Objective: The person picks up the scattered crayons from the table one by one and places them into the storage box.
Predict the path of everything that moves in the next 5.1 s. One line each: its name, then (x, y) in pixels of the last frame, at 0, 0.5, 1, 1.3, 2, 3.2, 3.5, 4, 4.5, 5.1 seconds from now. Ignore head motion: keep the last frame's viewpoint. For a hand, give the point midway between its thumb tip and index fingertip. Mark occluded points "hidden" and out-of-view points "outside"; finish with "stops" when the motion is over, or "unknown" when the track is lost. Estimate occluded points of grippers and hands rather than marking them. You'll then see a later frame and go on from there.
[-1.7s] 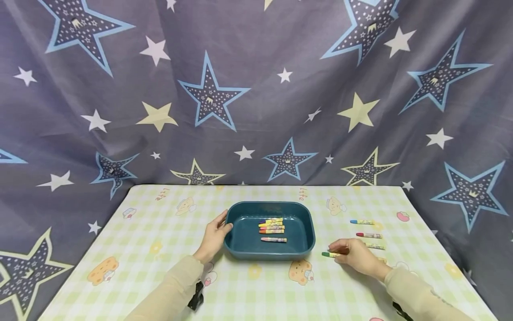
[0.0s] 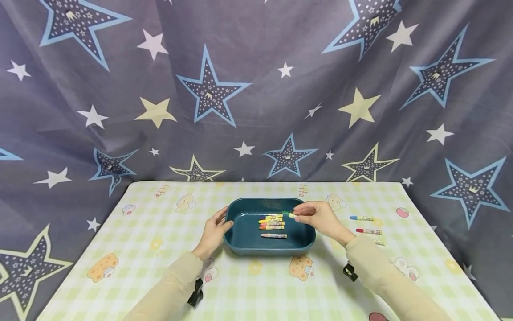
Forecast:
green crayon: (292, 216) (272, 220) (269, 228) (269, 229) (275, 232) stops
light blue crayon: (362, 218) (362, 218) (362, 218) (362, 218) (362, 218) (362, 218) (362, 218) (360, 216) (343, 208) (321, 196)
right hand: (287, 213) (267, 217) (264, 225) (266, 227) (266, 223) (350, 198) (353, 212) (354, 216) unknown

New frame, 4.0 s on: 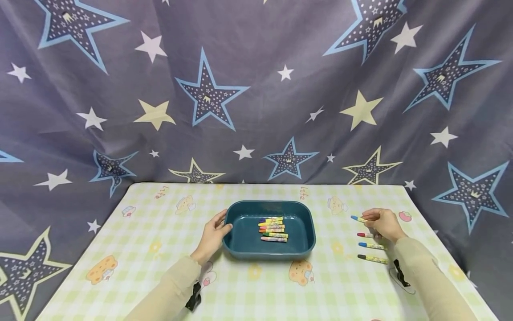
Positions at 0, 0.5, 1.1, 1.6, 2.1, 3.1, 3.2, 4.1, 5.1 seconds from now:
light blue crayon: (362, 220) (344, 212) (321, 200) (289, 218) (272, 214) stops

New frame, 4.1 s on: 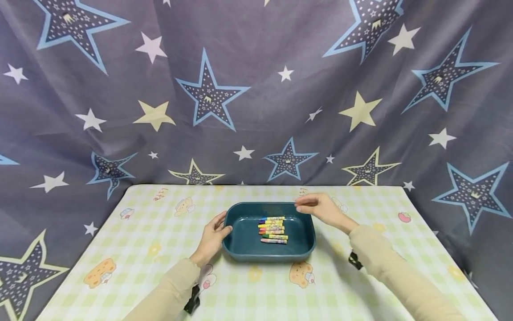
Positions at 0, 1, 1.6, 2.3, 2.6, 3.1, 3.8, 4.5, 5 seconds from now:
dark red crayon: (369, 237) (369, 237) (366, 233) (336, 208) (312, 209) (278, 226) (270, 232) stops
right hand: (289, 204) (360, 230) (360, 231) (333, 208) (308, 208) (274, 222) (270, 230) stops

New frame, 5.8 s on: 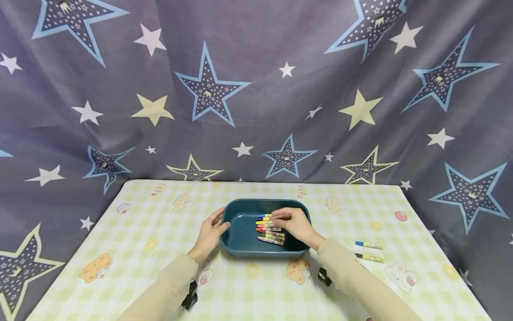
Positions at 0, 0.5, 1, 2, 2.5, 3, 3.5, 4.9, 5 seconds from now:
blue crayon: (369, 244) (369, 244) (369, 244) (368, 239) (355, 222) (315, 219) (281, 226) (269, 232) (269, 233)
right hand: (268, 217) (336, 218) (359, 235) (357, 237) (345, 220) (307, 217) (273, 223) (262, 227) (261, 224)

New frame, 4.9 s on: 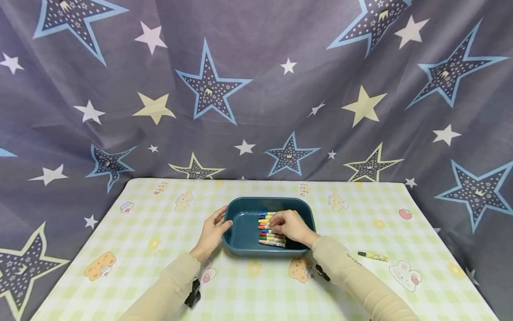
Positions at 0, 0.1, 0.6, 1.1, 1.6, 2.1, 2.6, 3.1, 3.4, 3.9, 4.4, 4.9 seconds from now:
black crayon: (373, 256) (373, 256) (373, 256) (373, 256) (372, 255) (372, 256) (371, 253) (365, 241) (359, 224) (332, 209) (304, 212) (280, 225)
right hand: (264, 225) (264, 223) (287, 210) (343, 224) (363, 245) (362, 251) (362, 250) (358, 238) (351, 221) (325, 208) (298, 210) (276, 223)

